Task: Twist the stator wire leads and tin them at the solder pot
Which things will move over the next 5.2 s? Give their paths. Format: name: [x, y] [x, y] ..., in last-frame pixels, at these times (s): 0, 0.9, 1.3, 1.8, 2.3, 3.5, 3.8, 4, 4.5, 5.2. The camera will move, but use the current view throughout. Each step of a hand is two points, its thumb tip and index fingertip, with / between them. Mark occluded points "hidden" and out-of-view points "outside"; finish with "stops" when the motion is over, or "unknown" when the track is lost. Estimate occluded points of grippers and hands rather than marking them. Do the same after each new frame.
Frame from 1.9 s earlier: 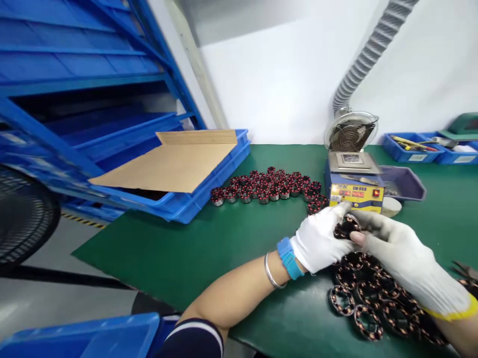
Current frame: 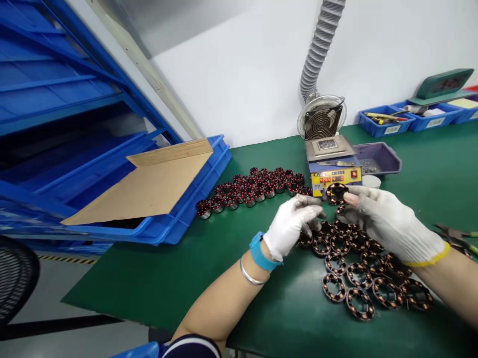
copper-wound ring stator: [337, 194] [334, 196] [331, 198] [331, 197] [328, 203] [331, 205] [330, 210] [329, 207] [335, 205] [338, 124]
left hand: [328, 210]/[323, 210] [343, 227]/[334, 223] [345, 221]/[330, 204] [332, 218]/[322, 221] [330, 212]/[318, 221] [327, 242]/[304, 248] [321, 213]/[310, 220] [307, 205]/[299, 218] [308, 212]/[296, 227] [292, 194]/[288, 205]
right hand: [339, 198]/[337, 192] [337, 200]/[338, 202] [335, 202]/[328, 191] [336, 199]/[331, 187] [330, 207]/[330, 187] [329, 215]/[331, 193] [330, 216]/[331, 195] [331, 215]/[333, 194] [334, 213]/[339, 193] [337, 131]/[342, 120]

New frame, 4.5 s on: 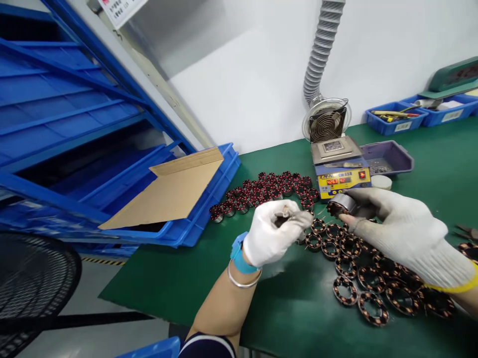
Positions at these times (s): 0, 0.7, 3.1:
copper-wound ring stator: [341, 206] [342, 125] hidden
left hand: [312, 214]/[302, 228] [299, 196]/[296, 208] [298, 194]/[294, 187]
right hand: [341, 214]/[346, 195] [342, 133]/[347, 121] unknown

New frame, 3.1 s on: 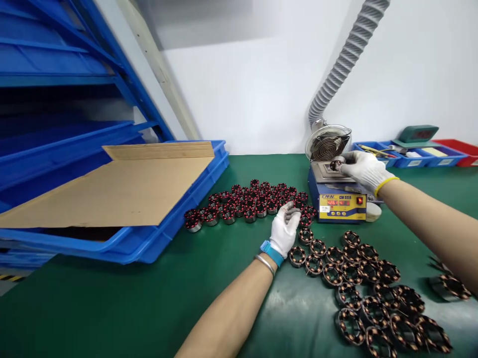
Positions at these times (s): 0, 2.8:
left hand: [302, 212]/[294, 203] [310, 216]/[302, 206]

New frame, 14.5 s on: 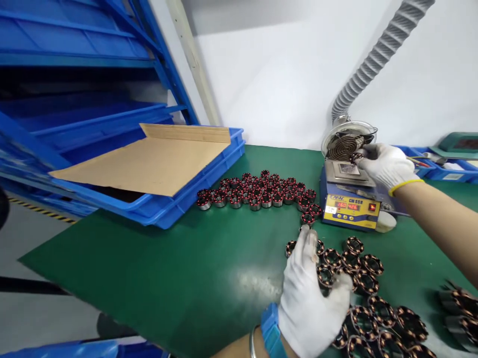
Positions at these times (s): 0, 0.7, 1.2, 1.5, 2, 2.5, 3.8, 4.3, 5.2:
copper-wound ring stator: [361, 156] [362, 152] [340, 183] [329, 250] [320, 253] [332, 262] [360, 291] [362, 279] [347, 286]
left hand: [334, 276]/[312, 232] [343, 285]/[319, 237] [333, 270]/[316, 232] [337, 266]/[323, 227] [332, 263]/[314, 236] [346, 275]/[332, 248] unknown
right hand: [356, 160]/[363, 151] [353, 156]/[359, 149] [340, 190]/[333, 176] [330, 244]/[312, 214] [343, 261]/[335, 254] [356, 283]/[357, 283] [371, 296]/[375, 297] [376, 294]/[377, 297] [353, 272]/[332, 244]

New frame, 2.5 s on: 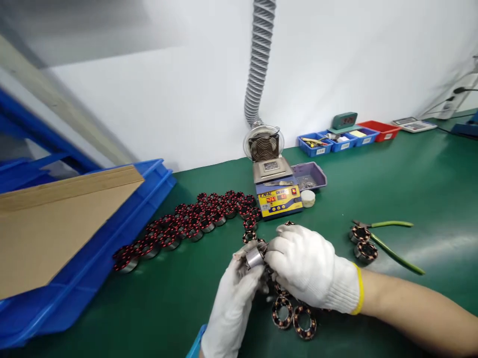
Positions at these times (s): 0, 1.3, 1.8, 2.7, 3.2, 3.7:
copper-wound ring stator: [254, 258] [270, 272] [270, 261] [274, 271] [269, 275] hidden
right hand: [275, 265]/[276, 264] [280, 270]/[286, 269] [283, 267]/[288, 268] [276, 256]/[264, 239] [267, 271]/[260, 250] unknown

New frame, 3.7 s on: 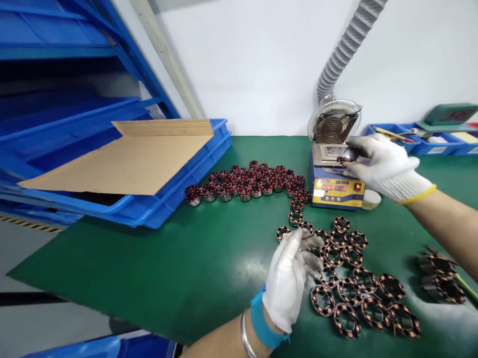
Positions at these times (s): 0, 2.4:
left hand: [300, 227]/[306, 234] [286, 241]/[281, 238]

